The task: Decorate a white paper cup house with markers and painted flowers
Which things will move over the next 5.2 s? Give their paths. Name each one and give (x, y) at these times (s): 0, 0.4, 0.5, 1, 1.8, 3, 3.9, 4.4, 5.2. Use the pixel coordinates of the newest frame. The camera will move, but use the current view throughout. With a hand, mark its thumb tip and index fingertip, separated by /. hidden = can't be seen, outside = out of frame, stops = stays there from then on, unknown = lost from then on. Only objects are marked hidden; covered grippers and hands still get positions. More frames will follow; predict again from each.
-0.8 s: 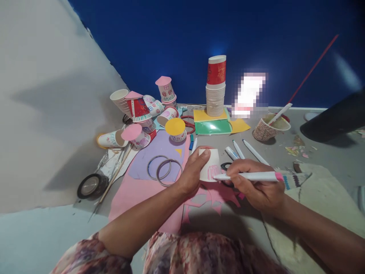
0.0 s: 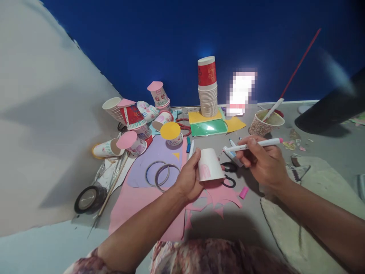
white paper cup with pink drawing: (210, 165) (213, 165) (216, 163) (214, 162) (213, 162) (214, 162) (215, 163) (217, 164) (218, 164)
white marker with pink end: (254, 145) (252, 148) (252, 147) (258, 156) (251, 167) (254, 166) (257, 162) (261, 159) (262, 158)
left hand: (200, 145)/(213, 153) (208, 150)/(210, 150) (224, 174)/(210, 144) (230, 180)/(209, 143) (230, 181)/(210, 145) (232, 182)/(211, 147) (233, 181)/(212, 147) (233, 183)/(214, 147) (234, 183)/(215, 149)
right hand: (247, 137)/(239, 145) (244, 143)/(239, 150) (245, 140)/(240, 148) (242, 154)/(239, 159) (232, 168)/(230, 169) (233, 164)/(231, 168) (236, 159)/(236, 166) (241, 157)/(240, 165) (243, 155)/(244, 162)

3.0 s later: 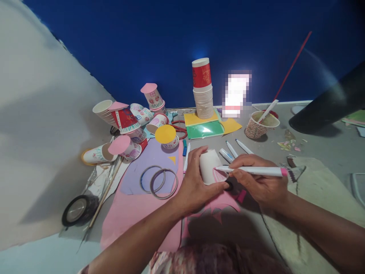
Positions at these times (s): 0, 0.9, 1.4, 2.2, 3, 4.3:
white marker with pink end: (252, 170) (255, 167) (258, 163) (260, 162) (262, 161) (262, 153)
right hand: (231, 169)/(229, 173) (234, 164)/(234, 171) (238, 161)/(238, 169) (240, 159)/(241, 167) (241, 158)/(242, 165) (242, 149)/(243, 160)

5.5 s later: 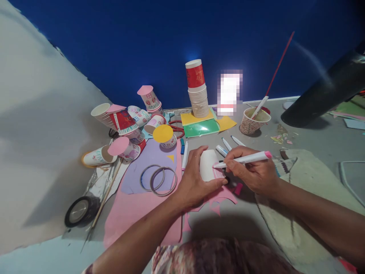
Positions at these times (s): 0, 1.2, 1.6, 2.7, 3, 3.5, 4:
white paper cup with pink drawing: (210, 165) (218, 159) (206, 156) (200, 159) stops
white marker with pink end: (243, 160) (235, 149) (234, 148) (258, 140) (266, 135) (263, 139) (268, 144)
left hand: (228, 182)/(208, 149) (228, 186)/(212, 141) (213, 174)/(198, 140) (203, 168)/(200, 148) (246, 193)/(240, 188) (238, 188)/(240, 189) (243, 178)/(231, 181)
right hand: (225, 161)/(226, 168) (225, 148)/(221, 141) (224, 148)/(220, 143) (244, 142)/(240, 143) (254, 134)/(252, 138) (250, 139)/(248, 143) (257, 139)/(254, 147)

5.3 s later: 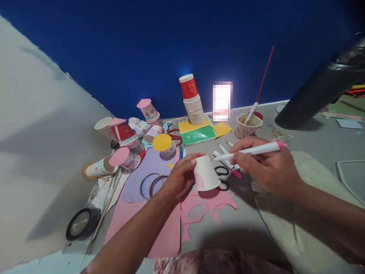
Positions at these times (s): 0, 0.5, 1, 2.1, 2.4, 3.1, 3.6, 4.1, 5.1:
white paper cup with pink drawing: (205, 174) (206, 177) (207, 180) stops
white marker with pink end: (250, 151) (244, 153) (243, 167) (242, 170) stops
left hand: (200, 161)/(205, 156) (199, 164)/(204, 161) (201, 166)/(207, 163) stops
right hand: (228, 156)/(229, 157) (232, 151)/(228, 154) (225, 167)/(223, 168) (223, 170)/(220, 173) (223, 170)/(221, 173) (223, 169)/(221, 171) (225, 170)/(222, 175) (224, 171)/(222, 176) (224, 173)/(222, 179)

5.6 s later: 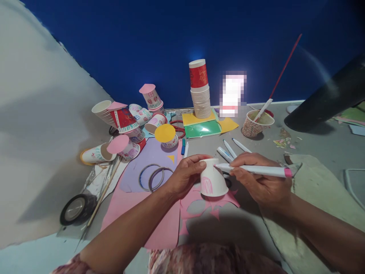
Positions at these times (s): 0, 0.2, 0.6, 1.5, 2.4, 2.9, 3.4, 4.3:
white marker with pink end: (254, 170) (253, 170) (253, 169) (253, 167) (253, 166) (253, 168) (252, 169) (247, 176)
left hand: (209, 163)/(213, 159) (209, 165)/(213, 159) (209, 165)/(214, 159) (205, 166)/(213, 158) (203, 165)/(213, 157) (201, 163)/(212, 157) (201, 162)/(211, 157) (206, 165)/(214, 157)
right hand: (232, 166)/(229, 172) (232, 167)/(229, 173) (230, 167)/(228, 172) (233, 165)/(229, 170) (233, 164)/(230, 169) (233, 166)/(230, 172) (232, 167)/(230, 174) (227, 176)/(225, 180)

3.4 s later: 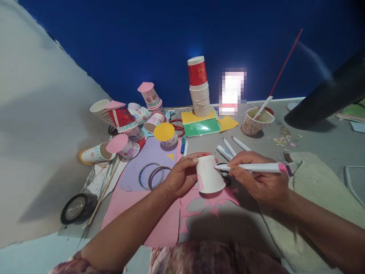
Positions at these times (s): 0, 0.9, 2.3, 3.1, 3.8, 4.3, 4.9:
white marker with pink end: (251, 167) (246, 175) (254, 169) (253, 170) (255, 166) (252, 169) (256, 168)
left hand: (201, 161)/(210, 155) (205, 163)/(213, 156) stops
right hand: (232, 166)/(229, 173) (226, 175)/(224, 178) (233, 165)/(231, 172) stops

